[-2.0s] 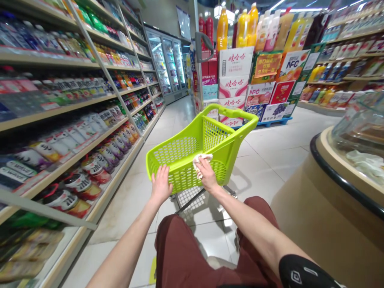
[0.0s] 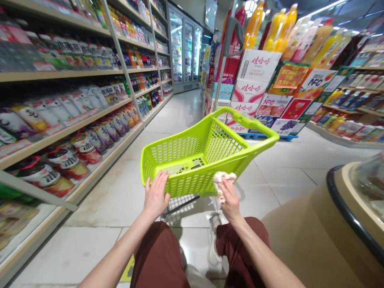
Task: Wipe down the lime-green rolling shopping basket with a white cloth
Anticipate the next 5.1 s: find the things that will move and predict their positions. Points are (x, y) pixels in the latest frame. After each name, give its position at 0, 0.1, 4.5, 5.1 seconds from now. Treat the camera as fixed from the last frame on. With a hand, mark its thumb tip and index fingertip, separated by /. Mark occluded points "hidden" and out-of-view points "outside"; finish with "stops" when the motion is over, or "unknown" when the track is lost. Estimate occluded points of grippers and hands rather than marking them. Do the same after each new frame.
white cloth: (223, 181) (238, 174) (241, 178) (233, 175)
left hand: (164, 192)/(169, 175) (165, 193)/(169, 176) (165, 201)/(167, 182) (163, 190)/(170, 176)
right hand: (222, 193)/(217, 182) (234, 186)/(233, 175) (238, 180)/(241, 174) (230, 185)/(227, 173)

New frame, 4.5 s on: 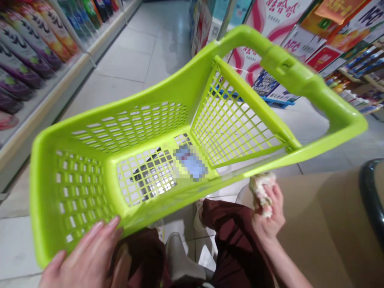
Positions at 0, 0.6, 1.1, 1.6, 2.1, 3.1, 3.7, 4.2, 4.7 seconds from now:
lime-green shopping cart: (174, 152) (189, 173) (198, 177) (198, 180) (197, 179) (203, 187) (199, 190) (191, 190) (198, 196)
white cloth: (262, 192) (260, 205) (169, 211) (131, 229) (172, 204) (230, 193) (263, 189) (268, 174) (262, 167)
left hand: (121, 253)/(117, 228) (107, 256)/(123, 219) (67, 275)/(89, 223) (46, 284)/(76, 224) (61, 283)/(85, 226) (148, 263)/(168, 208) (152, 260)/(170, 208) (115, 262)/(109, 217) (130, 274)/(121, 229)
right hand: (256, 196)/(262, 185) (250, 218)/(250, 203) (169, 228)/(155, 224) (128, 251)/(116, 246) (170, 224)/(163, 218) (224, 205)/(217, 197) (260, 196)/(254, 184) (256, 188)/(246, 174) (251, 181)/(239, 167)

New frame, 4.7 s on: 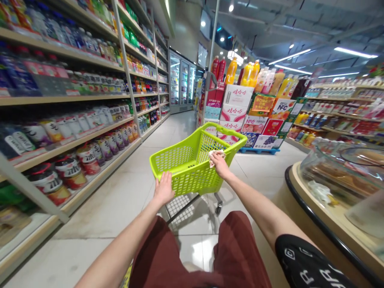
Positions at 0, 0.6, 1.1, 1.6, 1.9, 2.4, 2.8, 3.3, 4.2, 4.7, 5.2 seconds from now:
lime-green shopping cart: (193, 162) (200, 160) (203, 160) (205, 158) (205, 160) (206, 160) stops
white cloth: (215, 156) (205, 165) (211, 173) (211, 178) (221, 177) (211, 177) (201, 178) (205, 178) (219, 178) (221, 194) (210, 186)
left hand: (171, 191)/(170, 173) (184, 194)/(184, 176) (191, 194)/(194, 176) (193, 193)/(198, 177) (186, 191)/(192, 176) (185, 194)/(192, 178) (185, 193)/(193, 180) (187, 194)/(196, 180) (193, 195)/(200, 181) (191, 194)/(199, 180) (188, 194)/(194, 178)
right hand: (213, 162)/(208, 158) (206, 171)/(199, 166) (212, 183)/(204, 176) (211, 188)/(205, 178) (218, 185)/(214, 176) (210, 187)/(206, 178) (201, 187)/(196, 180) (204, 187)/(199, 179) (216, 186)/(213, 178) (222, 201)/(217, 194) (209, 196)/(205, 190)

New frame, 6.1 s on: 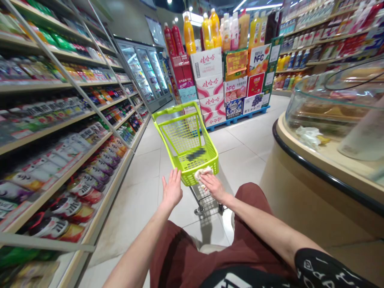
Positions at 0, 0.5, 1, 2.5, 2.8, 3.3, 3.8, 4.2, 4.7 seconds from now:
lime-green shopping cart: (188, 146) (188, 147) (186, 146) (183, 149) (183, 149) (184, 146) (182, 147) (184, 146) (180, 154)
white cloth: (203, 174) (209, 171) (213, 173) (202, 163) (202, 163) (201, 168) (191, 163) (201, 169) (214, 174)
left hand: (177, 190)/(181, 171) (182, 190)/(188, 172) (183, 190)/(187, 172) (187, 186)/(189, 169) (189, 187)/(190, 170) (201, 176)/(198, 161) (190, 168)/(191, 163) (200, 174)/(205, 168) (212, 179)/(218, 173)
right hand: (204, 186)/(198, 180) (210, 181)/(205, 175) (216, 180)/(210, 175) (206, 172)/(198, 163) (207, 172)/(199, 163) (204, 176)/(200, 162) (205, 165)/(201, 162) (210, 165)/(207, 169) (222, 167)/(218, 170)

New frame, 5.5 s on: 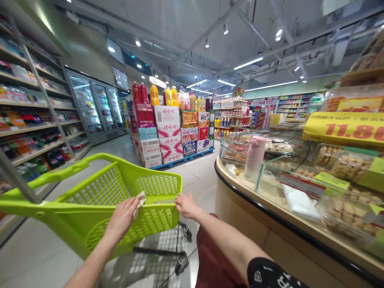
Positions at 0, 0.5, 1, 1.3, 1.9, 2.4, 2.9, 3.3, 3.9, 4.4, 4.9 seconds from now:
lime-green shopping cart: (117, 204) (117, 208) (116, 210) (124, 207) (125, 207) (124, 207) (123, 206) (118, 206) (118, 205) (117, 207) (115, 208)
white cloth: (140, 201) (144, 205) (146, 202) (106, 206) (91, 208) (107, 205) (117, 205) (140, 201) (134, 208) (167, 201) (170, 198)
left hand: (136, 210)/(143, 201) (138, 211)/(146, 201) (137, 213)/(145, 202) (102, 219)/(111, 208) (85, 218)/(93, 207) (100, 219)/(107, 206) (106, 216)/(114, 206) (128, 213)/(136, 202) (130, 220)/(131, 199) (117, 214)/(118, 208) (119, 209)/(116, 215)
right hand: (176, 208)/(173, 209) (179, 203)/(175, 199) (172, 204)/(167, 200) (174, 206)/(169, 198) (176, 207)/(170, 198) (176, 207)/(171, 198) (177, 208)/(170, 198) (165, 211)/(161, 198) (131, 216)/(133, 199) (168, 203)/(165, 197) (175, 202)/(168, 197)

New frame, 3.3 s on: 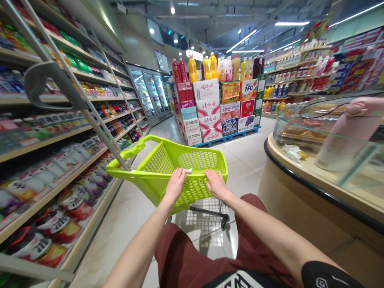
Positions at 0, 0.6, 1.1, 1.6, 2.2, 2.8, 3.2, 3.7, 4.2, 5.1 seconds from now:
lime-green shopping cart: (173, 172) (173, 171) (172, 173) (171, 173) (175, 175) (176, 177) (174, 174) (171, 178) (154, 182) (172, 176)
white cloth: (188, 171) (184, 175) (210, 174) (213, 173) (203, 168) (177, 161) (183, 170) (135, 175) (108, 161) (128, 131)
left hand: (180, 179)/(185, 171) (182, 184)/(182, 168) (173, 178)/(173, 174) (174, 174)/(172, 178) (182, 173)/(184, 171) (174, 152)/(186, 153) (139, 169)/(125, 162) (125, 179)/(120, 164) (109, 162)/(117, 158) (131, 186)/(133, 172)
right hand: (209, 183)/(205, 172) (183, 181)/(183, 168) (212, 177)/(208, 171) (218, 177)/(211, 171) (208, 171)/(201, 169) (176, 170)/(176, 153) (187, 172)/(182, 163) (143, 178)/(131, 173) (117, 168)/(101, 153) (113, 149)/(101, 149)

